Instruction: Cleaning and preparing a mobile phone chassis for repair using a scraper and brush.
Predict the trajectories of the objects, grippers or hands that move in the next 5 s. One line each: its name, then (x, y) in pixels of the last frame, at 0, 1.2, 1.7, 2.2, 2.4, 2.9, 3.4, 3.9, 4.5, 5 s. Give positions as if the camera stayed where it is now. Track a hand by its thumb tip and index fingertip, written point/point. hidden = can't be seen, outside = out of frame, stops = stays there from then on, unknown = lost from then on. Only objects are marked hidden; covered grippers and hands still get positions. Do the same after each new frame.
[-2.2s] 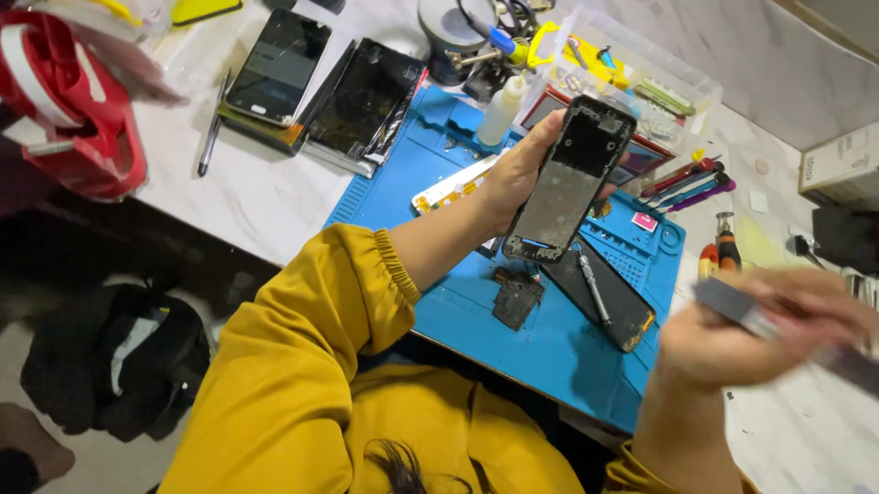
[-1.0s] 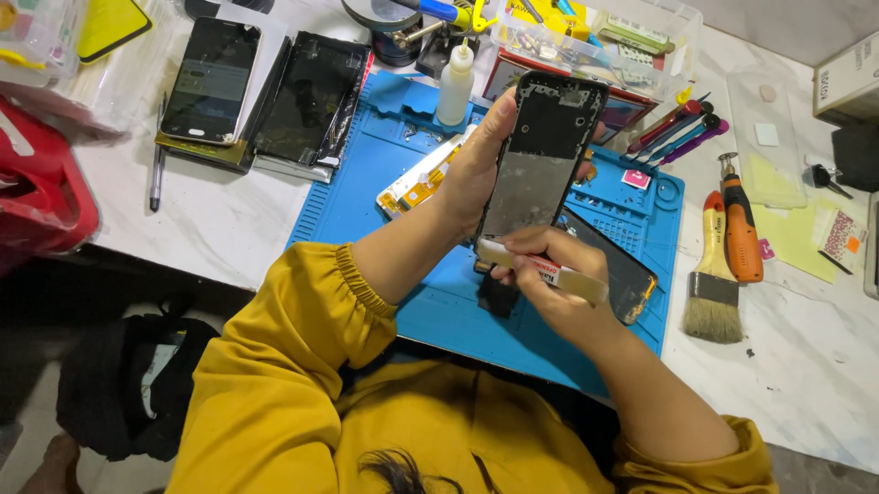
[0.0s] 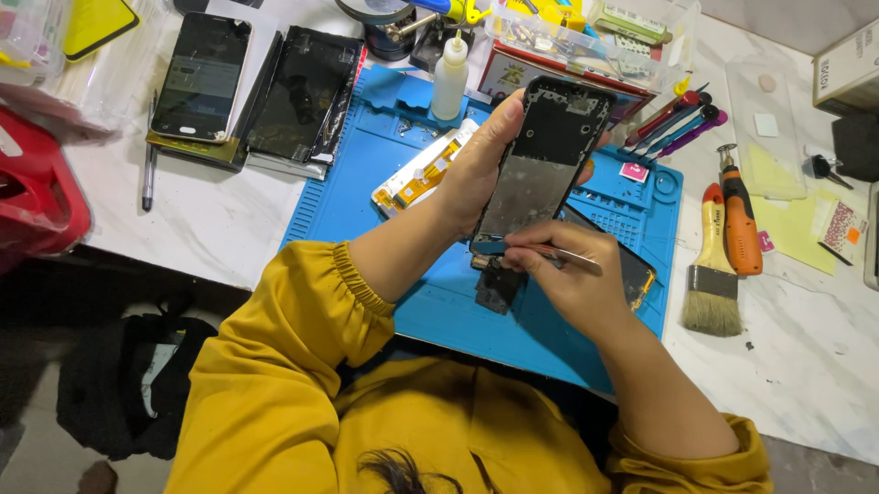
flat metal scraper with red and white label: (541, 251) (516, 249) (540, 251) (547, 255) (564, 246) (551, 254) (511, 299) (512, 300) (541, 293) (531, 294)
left hand: (521, 105)/(587, 110) (514, 112)/(551, 97) (508, 104)/(555, 96) (503, 95)/(585, 109) (507, 100)/(591, 116) (511, 107)/(590, 116) (502, 102)/(585, 112) (502, 107)/(582, 118) (512, 112)/(570, 125) (505, 118)/(564, 125)
right hand: (513, 248)/(511, 245) (494, 246)/(492, 244) (518, 242)/(515, 240) (522, 249)/(519, 245) (537, 238)/(540, 231) (523, 246)/(526, 242) (502, 284)/(493, 268) (499, 262)/(500, 267) (516, 258)/(517, 265) (515, 262)/(512, 266)

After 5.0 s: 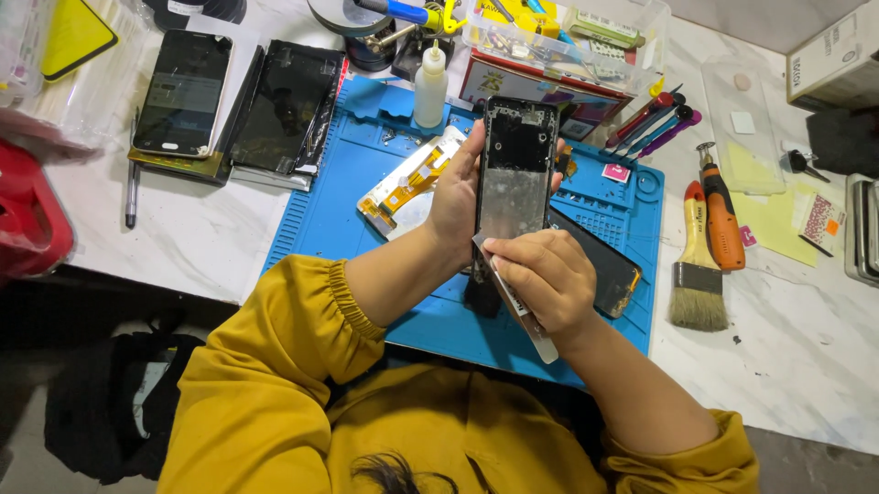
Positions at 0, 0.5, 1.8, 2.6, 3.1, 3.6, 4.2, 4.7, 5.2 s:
black phone chassis: (515, 184) (523, 204) (509, 180) (524, 202) (528, 211) (530, 212) (518, 187) stops
flat metal scraper with red and white label: (514, 296) (528, 270) (522, 307) (534, 277) (533, 266) (680, 222) (624, 243) (678, 246) (608, 248)
left hand: (483, 124)/(540, 129) (497, 145)/(556, 156) (477, 117)/(533, 115) (502, 139)/(551, 141) (515, 158)/(545, 153) (516, 144)/(571, 155) (493, 115)/(542, 123) (494, 115)/(537, 121) (497, 127)/(560, 143)
right hand: (496, 266)/(495, 269) (511, 240)/(509, 244) (494, 277)/(492, 281) (528, 242)/(506, 226) (525, 223)/(520, 232) (693, 183)/(675, 190) (601, 191)/(592, 198) (690, 225)/(622, 195) (560, 223)/(563, 206)

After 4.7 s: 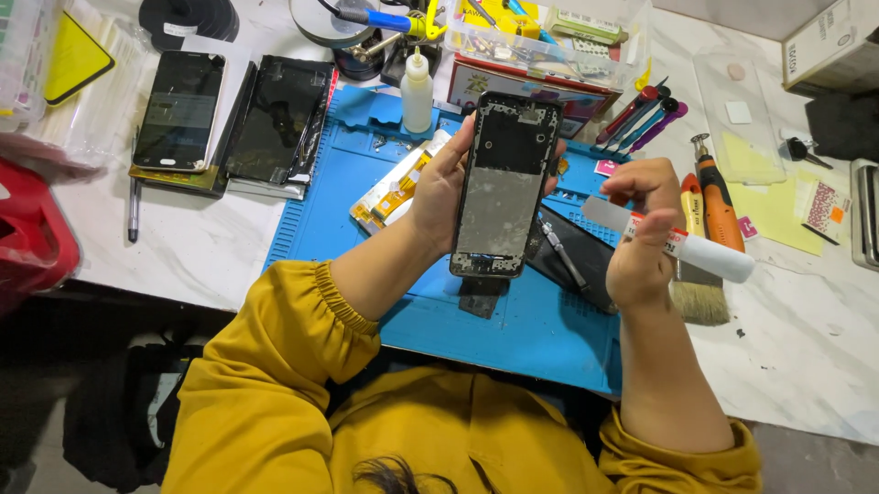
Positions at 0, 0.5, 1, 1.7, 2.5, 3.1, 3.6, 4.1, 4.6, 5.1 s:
black phone chassis: (504, 187) (511, 187) (522, 196) (516, 193) (533, 214) stops
flat metal scraper with red and white label: (666, 237) (596, 242) (551, 244) (537, 242) (492, 281) (547, 230) (546, 233) (519, 249) (511, 257) (514, 259)
left hand: (477, 116)/(518, 119) (481, 127)/(544, 140) (484, 114)/(559, 146) (485, 114)/(555, 138) (525, 150)/(554, 150) (525, 155)/(556, 151) (529, 155)/(558, 156) (522, 157)/(554, 167) (526, 152)/(548, 159) (534, 155)/(555, 161)
right hand: (675, 216)/(610, 189) (547, 219)/(549, 203) (511, 233)/(509, 226) (497, 247)/(503, 237) (463, 283)/(473, 286) (501, 242)/(508, 247) (503, 238)/(508, 244) (482, 253)/(489, 263) (479, 264)/(485, 270) (486, 267)/(484, 270)

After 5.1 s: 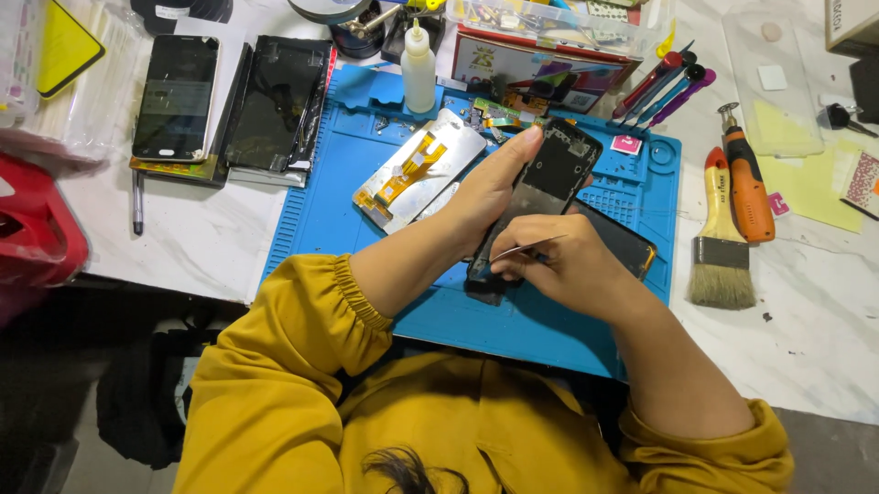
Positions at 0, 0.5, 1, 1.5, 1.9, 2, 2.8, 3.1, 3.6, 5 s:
black phone chassis: (537, 203) (540, 207) (540, 213) (513, 168) (507, 162) (505, 159) (499, 155) (502, 157) (499, 153) (513, 176)
flat metal scraper with red and white label: (521, 248) (512, 256) (512, 261) (550, 233) (536, 247) (540, 248) (543, 245) (535, 245) (546, 240) (536, 217)
left hand: (542, 136)/(565, 142) (547, 141)/(568, 146) (551, 144)/(571, 156) (475, 96)/(560, 99) (458, 98)/(531, 76) (454, 99)/(523, 79) (449, 99)/(508, 70) (458, 106)/(507, 80) (453, 92)/(511, 73) (483, 106)/(523, 97)
right hand: (491, 257)/(489, 260) (487, 260)/(483, 264) (487, 269)/(486, 273) (512, 243)/(514, 237) (497, 247)/(512, 244) (500, 246)/(519, 242) (498, 240)/(513, 247) (494, 239)/(509, 249) (504, 237)/(516, 240) (519, 216)/(535, 212)

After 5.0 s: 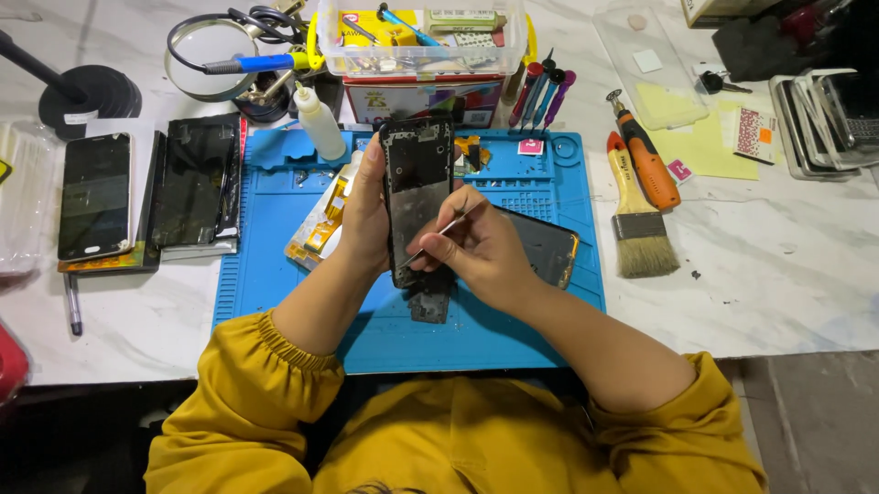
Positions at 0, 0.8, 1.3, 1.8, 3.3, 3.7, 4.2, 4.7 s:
flat metal scraper with red and white label: (441, 233) (428, 247) (461, 210) (461, 215) (453, 222) (438, 234) (426, 245) (430, 243)
left hand: (372, 144)/(410, 128) (387, 150)/(423, 134) (388, 144)/(424, 136) (389, 142)/(422, 137) (381, 138)/(435, 139) (383, 136)/(456, 149) (395, 139)/(454, 152) (378, 137)/(436, 144)
right hand: (425, 237)/(441, 229) (404, 250)/(419, 256) (453, 205)/(446, 214) (450, 208)/(446, 214) (439, 219)/(438, 222) (422, 238)/(425, 236) (407, 254)/(411, 258) (413, 243)/(415, 249)

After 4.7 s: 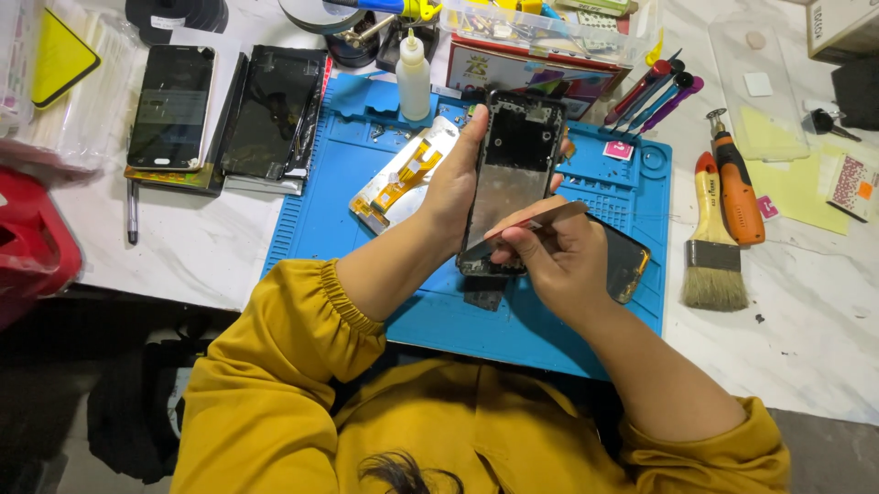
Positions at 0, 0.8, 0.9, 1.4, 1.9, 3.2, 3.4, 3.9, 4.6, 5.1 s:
black phone chassis: (512, 182) (508, 172) (504, 169) (497, 163) (495, 158) (491, 155) (488, 150) (495, 152) (507, 166) (495, 152)
flat metal scraper with red and white label: (521, 229) (548, 238) (539, 248) (528, 256) (529, 258) (549, 235) (566, 221) (567, 212) (542, 201) (571, 187)
left hand: (491, 106)/(548, 127) (473, 99)/(544, 108) (462, 99)/(545, 103) (445, 93)/(525, 81) (443, 92)/(522, 83) (441, 90)/(520, 80) (441, 88)/(516, 74) (446, 94)/(516, 78) (479, 116)/(513, 99) (449, 102)/(502, 79)
right hand: (505, 226)/(502, 232) (531, 228)/(551, 232) (524, 234)/(551, 237) (510, 243)/(539, 247) (514, 246)/(541, 248) (536, 224)/(556, 223) (555, 208)/(567, 209) (550, 216)/(540, 217) (530, 196)/(525, 209) (563, 177)/(556, 189)

